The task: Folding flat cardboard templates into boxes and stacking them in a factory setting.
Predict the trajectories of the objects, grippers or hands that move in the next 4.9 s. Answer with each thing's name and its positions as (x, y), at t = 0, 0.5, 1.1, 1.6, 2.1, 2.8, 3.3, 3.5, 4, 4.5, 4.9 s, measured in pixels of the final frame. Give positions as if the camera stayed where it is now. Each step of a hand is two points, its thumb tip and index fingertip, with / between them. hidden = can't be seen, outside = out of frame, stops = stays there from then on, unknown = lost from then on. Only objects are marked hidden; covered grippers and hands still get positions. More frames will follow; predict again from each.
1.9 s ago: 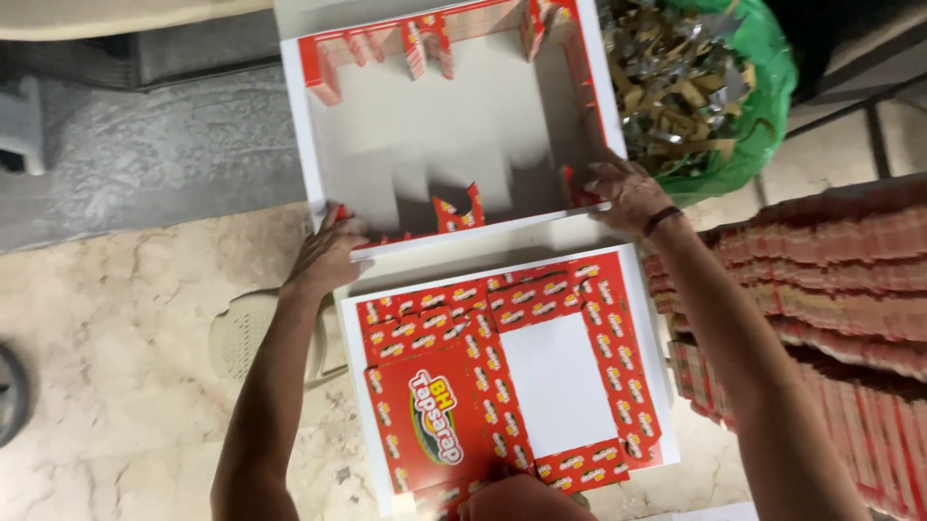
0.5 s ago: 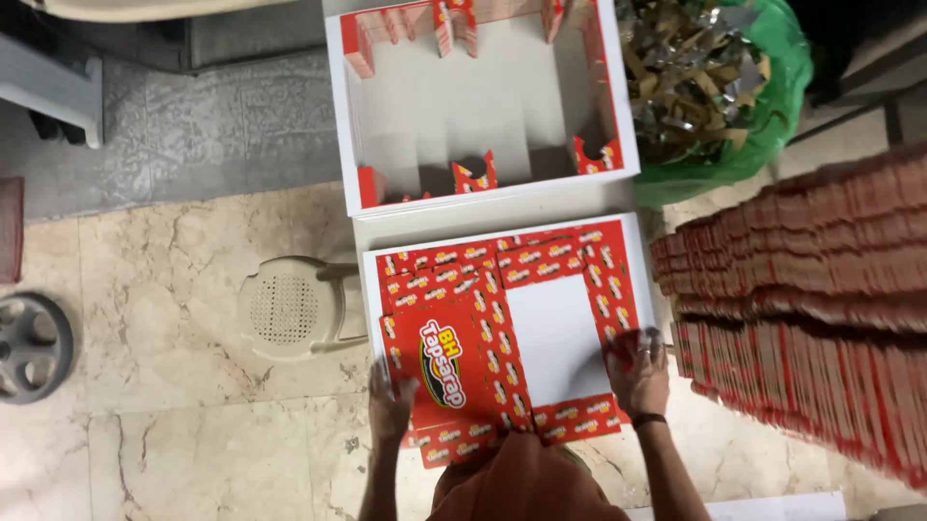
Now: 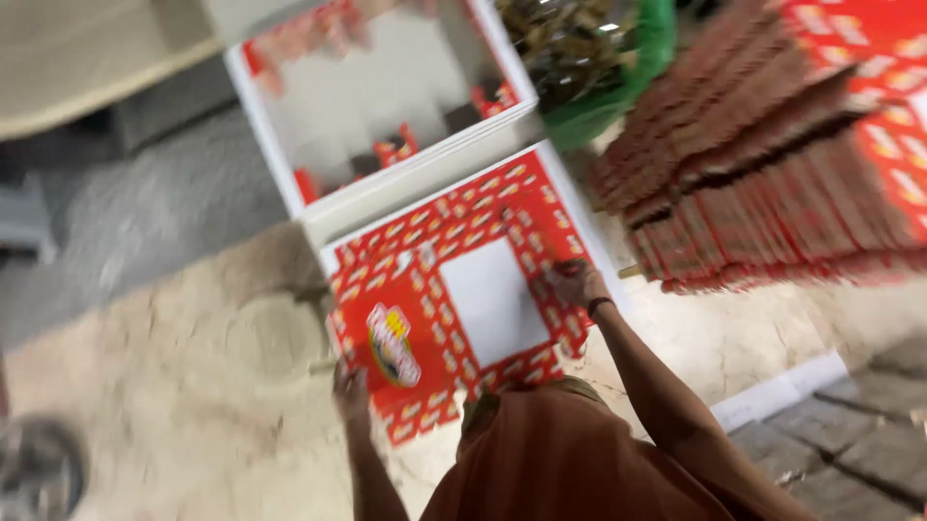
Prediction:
red die-cut box blank: (452, 321) (501, 236) outside outside (910, 56) stops
red die-cut box blank: hidden (612, 210) (612, 210) (612, 210) (612, 210) (449, 266) (437, 272) (433, 272) (424, 273) (423, 273) (446, 273)
left hand: (362, 368)/(335, 359) (368, 270)/(354, 226) outside outside outside (392, 342)/(358, 326) (397, 337)/(355, 327) (399, 337)/(355, 327) (400, 338)/(353, 327) (392, 342)/(354, 330) (376, 358)/(354, 345)
right hand: (547, 270)/(555, 281) (654, 259)/(652, 272) outside outside unknown

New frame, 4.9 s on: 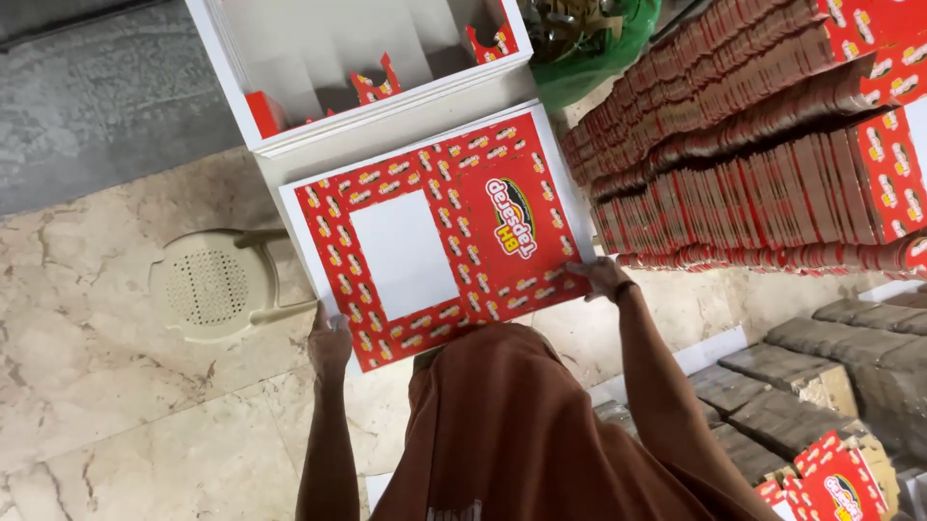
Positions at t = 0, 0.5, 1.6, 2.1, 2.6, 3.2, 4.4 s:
red die-cut box blank: (439, 239) (474, 268) (445, 244) (434, 233) (435, 235) (448, 242) (460, 270)
left hand: (344, 321)/(317, 306) (436, 328)/(401, 297) (500, 202)/(497, 148) (518, 225)/(527, 197) (509, 224)/(526, 192) (502, 245)/(524, 211) (497, 316)/(520, 267)
right hand: (565, 266)/(570, 267) (573, 293)/(575, 308) (557, 192)/(558, 208) (523, 178)/(557, 186) (503, 173)/(525, 159) (537, 150)/(538, 147) (499, 315)/(494, 318)

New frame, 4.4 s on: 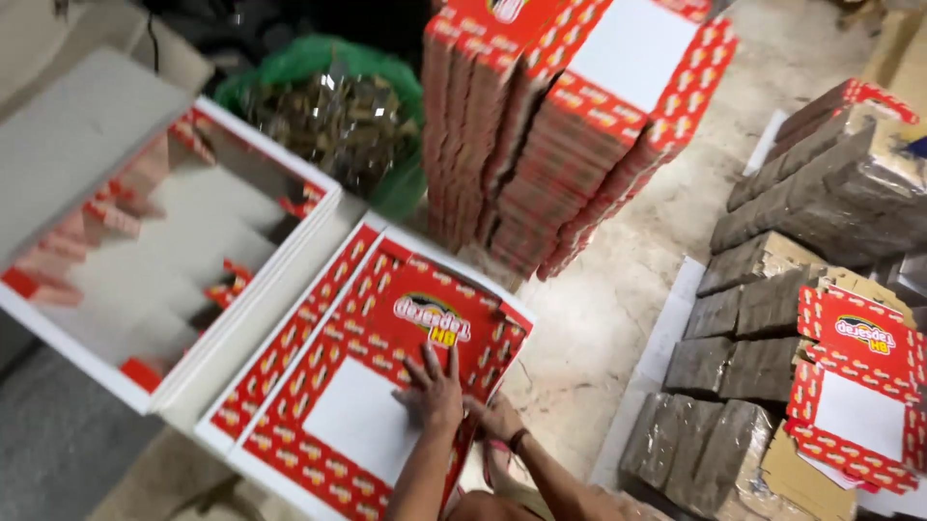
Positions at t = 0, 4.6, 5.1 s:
red die-cut box blank: (384, 384) (455, 403) (442, 389)
right hand: (466, 394)/(465, 400) (576, 445)/(572, 430) (568, 383)/(562, 373)

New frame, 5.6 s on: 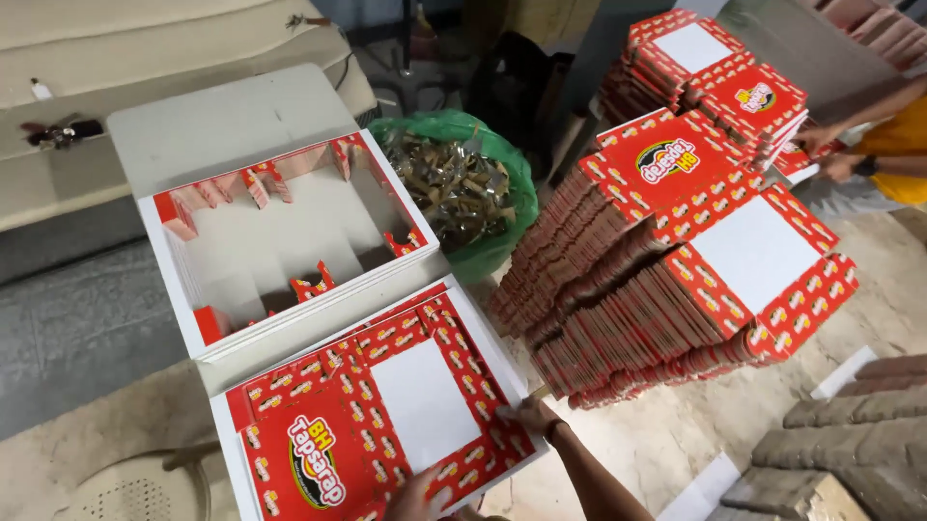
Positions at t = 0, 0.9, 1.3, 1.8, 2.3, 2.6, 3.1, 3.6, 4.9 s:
red die-cut box blank: (377, 420) (374, 422) (362, 425) (359, 423) (351, 425) (370, 412) (376, 436) (374, 434) (386, 430)
right hand: (498, 419)/(509, 422) (512, 440)/(508, 455) (471, 435)/(485, 448) (481, 437)/(483, 466) (468, 436)/(472, 448) (494, 455)/(478, 492) (432, 500)/outside (416, 506)/outside (508, 400)/(522, 388)

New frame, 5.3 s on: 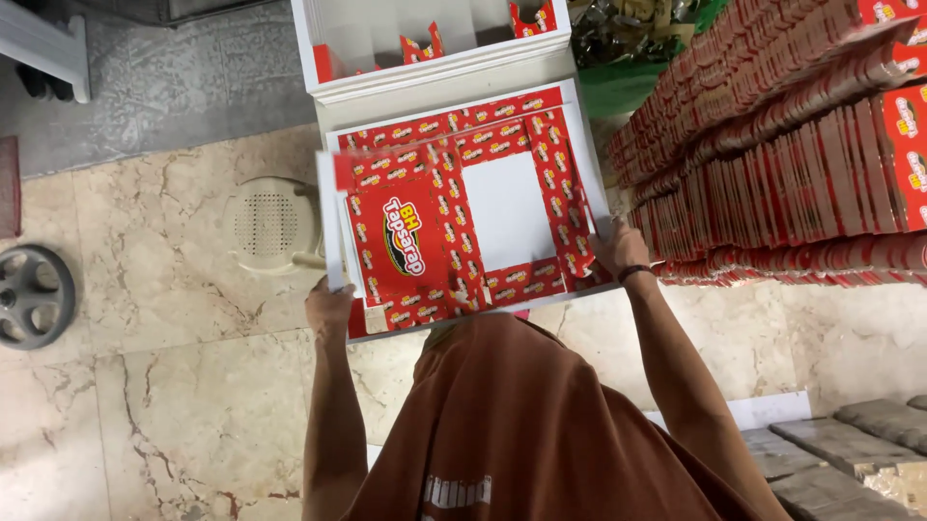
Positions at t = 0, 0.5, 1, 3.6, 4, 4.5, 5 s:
red die-cut box blank: (461, 224) (461, 224) (461, 224) (581, 42) outside outside outside
white and red cardboard offcut frame: (471, 220) (430, 141) outside outside stops
left hand: (353, 285)/(338, 274) (299, 217)/(294, 212) outside unknown
right hand: (591, 235)/(611, 230) (586, 168)/(609, 153) outside (760, 159)/(749, 197) outside outside outside

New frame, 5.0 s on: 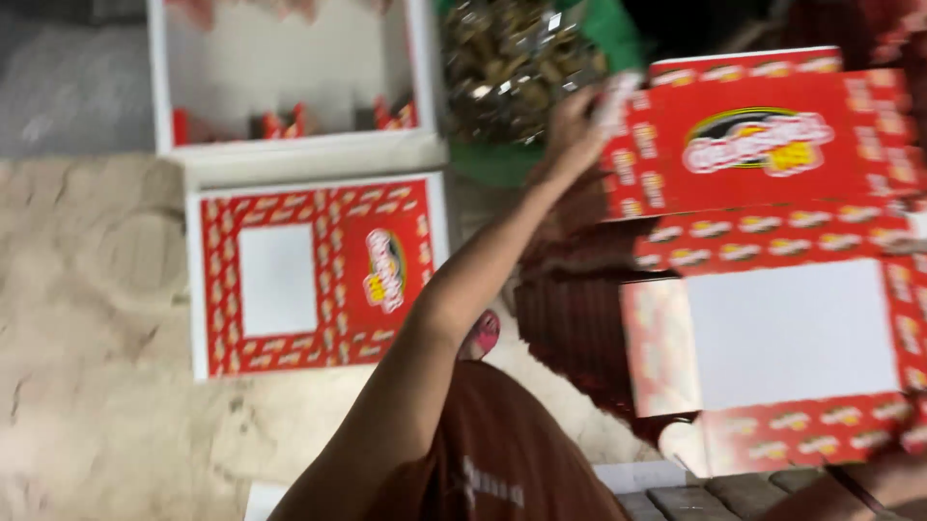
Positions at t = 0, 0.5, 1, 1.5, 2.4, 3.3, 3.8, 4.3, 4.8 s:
red die-cut box blank: (768, 246) (645, 251) stops
red printed sheet with white border: (319, 275) (319, 275) (314, 270) (320, 273) (326, 271) (317, 269) (291, 265) (325, 289) (310, 278)
left hand: (620, 93)/(617, 70) (262, 278)/(221, 256) (226, 240)/(196, 193) (218, 218)/(197, 180) (211, 200)/(209, 191) (310, 188)/(309, 181) (361, 182)/(373, 167) (225, 309)/(199, 294) (335, 360)/(330, 322)
right hand: (865, 419)/(851, 415) (525, 383)/(534, 389) (438, 323)/(457, 329) (447, 326)/(469, 331) (441, 328)/(461, 330) (443, 331)/(464, 334) (385, 325)/(409, 327) (405, 357)/(415, 366) (413, 339)/(430, 352)

